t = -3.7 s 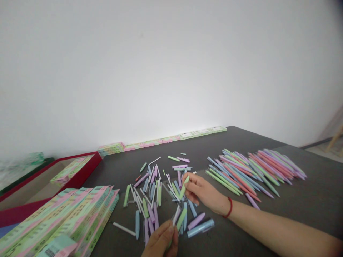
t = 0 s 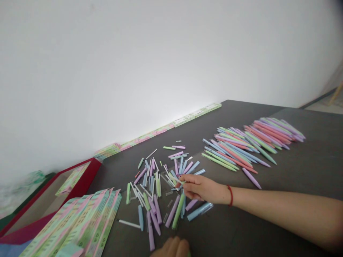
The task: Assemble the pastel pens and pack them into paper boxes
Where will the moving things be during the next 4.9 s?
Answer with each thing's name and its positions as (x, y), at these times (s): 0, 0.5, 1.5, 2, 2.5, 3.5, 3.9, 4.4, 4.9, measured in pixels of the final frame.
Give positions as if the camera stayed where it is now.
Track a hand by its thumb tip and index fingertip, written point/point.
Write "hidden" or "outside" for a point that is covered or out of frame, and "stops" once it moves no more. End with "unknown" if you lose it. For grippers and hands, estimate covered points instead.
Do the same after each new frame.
green pen tip section with refill: (181, 183) (183, 179) (182, 198) (183, 198) (185, 203) (186, 187) (186, 190) (186, 191) (187, 187)
small green pen plunger: hidden hidden (180, 215) (178, 212) (176, 208) (177, 197) (176, 197) (175, 198) hidden
right hand: (181, 186)/(178, 190) (182, 184)/(182, 187) (184, 204)/(180, 208) (178, 203)/(182, 211) (175, 205)/(180, 212) (177, 192)/(180, 194) (179, 197)/(181, 199) (181, 198)/(181, 202) (178, 191)/(180, 196)

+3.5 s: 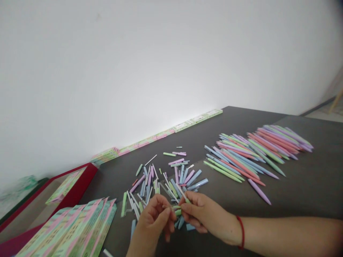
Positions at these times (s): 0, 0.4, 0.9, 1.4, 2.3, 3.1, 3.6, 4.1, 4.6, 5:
green pen barrel: (158, 238) (158, 238) (158, 238) (158, 238) (163, 208) (165, 211) (175, 216) (187, 225) (182, 218) (177, 215)
green pen tip section with refill: (188, 201) (188, 203) (188, 205) (189, 200) (190, 185) (183, 199) (185, 210) (189, 211) (195, 212) (188, 207)
left hand: (171, 206)/(167, 210) (170, 209)/(167, 212) (175, 212)/(174, 218) (158, 208)/(157, 198) (164, 213)/(165, 221) (168, 216)/(169, 222) (173, 222)/(178, 220) (181, 230)/(189, 225) (176, 225)/(183, 225) (173, 221)/(177, 221)
right hand: (178, 206)/(182, 208) (180, 211)/(182, 214) (182, 213)/(183, 217) (179, 205)/(181, 210) (186, 190)/(184, 194) (189, 201)/(189, 204) (190, 216)/(182, 210) unknown

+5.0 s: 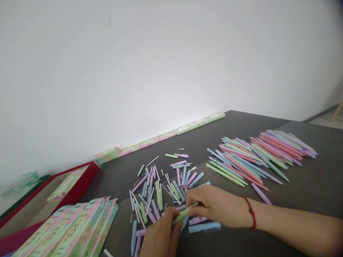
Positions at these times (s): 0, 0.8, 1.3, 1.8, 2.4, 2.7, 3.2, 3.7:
green pen barrel: (178, 217) (178, 218) (178, 221) (179, 220) (178, 219) (180, 220) (155, 211) (153, 227)
green pen tip section with refill: (191, 208) (188, 214) (190, 216) (192, 213) (189, 213) (191, 215) (181, 218) (183, 251)
small green pen plunger: hidden hidden hidden hidden hidden hidden (139, 208) (138, 218)
left hand: (175, 222)/(179, 222) (174, 223)/(177, 225) (175, 225)/(179, 226) (176, 225)/(180, 225) (175, 224)/(180, 218) (175, 226)/(180, 222) (135, 195)/(140, 187) (144, 210)/(147, 219)
right hand: (190, 213)/(192, 213) (188, 210)/(198, 230) (189, 212)/(194, 218) (191, 220)/(191, 219) (191, 219)/(192, 220) (192, 223)/(193, 224) (180, 218)/(184, 230) outside

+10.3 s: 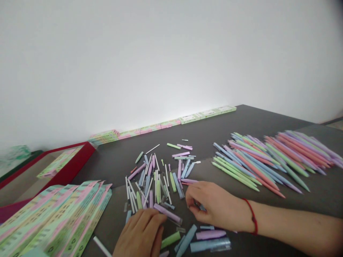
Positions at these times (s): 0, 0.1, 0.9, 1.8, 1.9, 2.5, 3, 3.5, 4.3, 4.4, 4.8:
small pink pen plunger: hidden hidden (187, 186) (187, 186) (187, 186) (187, 186) (186, 187) (186, 175) (184, 174) (183, 176) (181, 185)
left hand: (158, 228)/(166, 220) (162, 213)/(170, 209) (188, 213)/(179, 183) (174, 203)/(172, 181) (173, 203)/(175, 185) (179, 186)/(182, 191) (167, 202)/(169, 209) (145, 182)/(146, 188) (173, 163)/(171, 166) (171, 168)/(170, 172) (175, 184)/(169, 186)
right hand: (194, 209)/(190, 210) (194, 209)/(190, 208) (202, 155)/(199, 158) (198, 159)/(195, 161) (196, 162)/(194, 164) (193, 169)/(191, 171) (187, 187)/(182, 184) (188, 176)/(190, 180) (188, 174)/(185, 176) (187, 177)/(184, 179) (186, 186)/(186, 189)

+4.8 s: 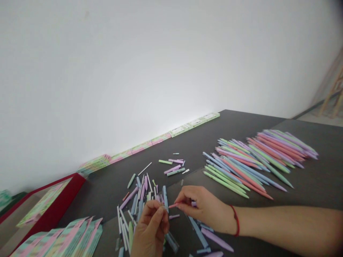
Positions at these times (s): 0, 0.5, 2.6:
small pink pen plunger: (173, 206) (174, 209) (177, 195)
left hand: (165, 207)/(161, 210) (167, 211)/(165, 214) (120, 255)/(124, 235)
right hand: (178, 207)/(179, 210) (181, 210)/(181, 214) (178, 198)/(180, 203)

